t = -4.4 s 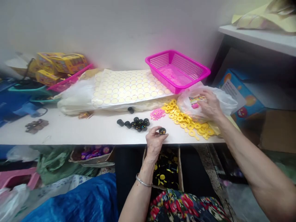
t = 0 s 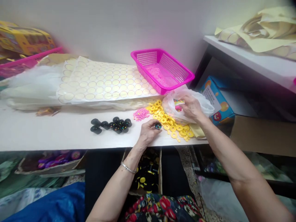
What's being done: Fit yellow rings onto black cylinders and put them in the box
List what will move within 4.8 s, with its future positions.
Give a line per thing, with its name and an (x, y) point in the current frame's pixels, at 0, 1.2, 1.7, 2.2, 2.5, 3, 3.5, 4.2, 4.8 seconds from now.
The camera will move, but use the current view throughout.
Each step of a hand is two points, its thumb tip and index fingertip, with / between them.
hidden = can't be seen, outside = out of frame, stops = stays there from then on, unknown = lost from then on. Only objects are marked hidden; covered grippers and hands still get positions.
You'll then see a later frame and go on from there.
black cylinder: (158, 126) (146, 134) (146, 133) (146, 133) (146, 133) (146, 133) (145, 133) (144, 134) (147, 132)
left hand: (162, 130)/(160, 124) (150, 138)/(147, 131) (151, 137)/(147, 130) (151, 137)/(147, 130) (151, 137)/(148, 131) (151, 138)/(148, 131) (151, 136)/(149, 132) (150, 136)/(149, 132) (151, 137)/(147, 129)

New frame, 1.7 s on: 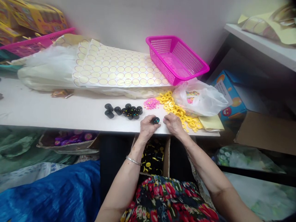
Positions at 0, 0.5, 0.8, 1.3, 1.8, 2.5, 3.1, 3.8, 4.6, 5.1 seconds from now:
left hand: (161, 125)/(157, 118) (160, 125)/(157, 118) (160, 125)/(158, 118) (161, 125)/(158, 118) (161, 123)/(159, 119) (160, 124)/(159, 120) (161, 125)/(157, 117) (162, 124)/(156, 115) (157, 122)/(151, 119) (156, 115)/(153, 116)
right hand: (165, 120)/(165, 123) (165, 121)/(164, 123) (164, 120)/(164, 122) (165, 119)/(163, 120) (160, 119)/(158, 122) (159, 121)/(156, 122) (177, 118)/(175, 119) (176, 108)/(174, 108) (159, 127)/(158, 123) (157, 123)/(158, 119)

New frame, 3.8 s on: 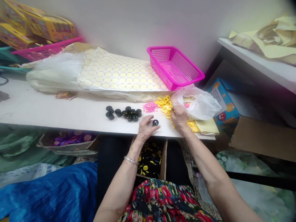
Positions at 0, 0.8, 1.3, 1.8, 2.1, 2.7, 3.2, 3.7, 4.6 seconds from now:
black cylinder: (155, 123) (154, 123) (155, 125) (156, 127) (155, 127) (154, 126) (155, 142) (165, 166) hidden
yellow ring with tab: hidden (155, 126) (155, 122) (156, 124) (156, 125) (154, 124) (158, 138) (166, 161) (171, 174)
left hand: (159, 127)/(154, 118) (155, 123)/(150, 121) (154, 118)/(151, 119) (157, 119)/(155, 120) (158, 118)/(156, 122) (155, 118)/(153, 118) (162, 145)/(159, 137) (169, 166)/(168, 157) (173, 184)/(177, 171)
right hand: (173, 112)/(171, 112) (157, 128)/(155, 125) (155, 125)/(156, 122) (157, 119)/(157, 121) (157, 119)/(157, 122) (155, 118)/(156, 122) (158, 143)/(160, 140) (165, 172)/(165, 159) (172, 184)/(163, 169)

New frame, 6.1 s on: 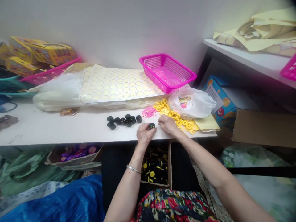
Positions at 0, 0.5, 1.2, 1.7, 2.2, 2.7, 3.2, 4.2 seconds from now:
yellow ring with tab: hidden hidden hidden hidden hidden (158, 133) (154, 131) (155, 128)
left hand: (154, 129)/(151, 127) (157, 130)/(153, 126) (155, 129)/(154, 129) (157, 129)/(154, 127) (157, 131)/(152, 124) (158, 132)/(158, 130) (150, 129)/(151, 129) (153, 123)/(154, 124)
right hand: (160, 123)/(159, 124) (157, 117)/(155, 117) (154, 126)/(154, 128) (160, 122)/(160, 125) (173, 126)/(171, 126) (161, 137)/(160, 132) (153, 134)/(153, 131) (152, 123)/(153, 126)

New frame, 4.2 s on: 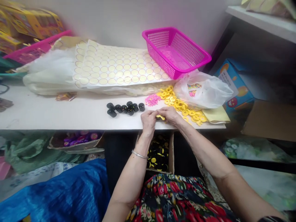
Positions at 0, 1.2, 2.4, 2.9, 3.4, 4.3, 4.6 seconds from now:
black cylinder: (159, 119) (164, 136) hidden hidden hidden hidden hidden
yellow ring with tab: (160, 117) (164, 129) (159, 152) hidden hidden hidden hidden
black cylinder: (142, 107) (142, 107) (142, 107) (142, 107) (146, 102) (156, 117) (155, 116)
left hand: (158, 111)/(159, 113) (168, 133)/(166, 127) (148, 144)/(152, 136) (147, 109)/(144, 112) (150, 105)/(148, 107) (161, 119)/(159, 118) (160, 119)/(159, 117)
right hand: (157, 112)/(157, 114) (175, 138)/(165, 125) (157, 158)/(156, 152) (161, 134)/(161, 136) (175, 121)/(175, 123) (159, 115)/(159, 118) (157, 118)/(158, 117)

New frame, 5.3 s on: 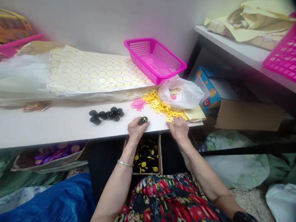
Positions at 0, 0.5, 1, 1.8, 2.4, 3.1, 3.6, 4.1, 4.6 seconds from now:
left hand: (148, 123)/(143, 118) (148, 125)/(142, 117) (148, 125)/(144, 118) (141, 126)/(143, 118) (143, 118)/(145, 119) (145, 117)/(146, 119) (145, 116)/(145, 119) (151, 123)/(148, 117) (153, 124)/(148, 119)
right hand: (169, 122)/(173, 121) (165, 121)/(167, 120) (169, 121)/(172, 120) (148, 122)/(148, 119) (144, 122)/(143, 121) (144, 117)/(144, 118) (145, 117)/(146, 119) (159, 115)/(159, 118) (163, 117)/(163, 118)

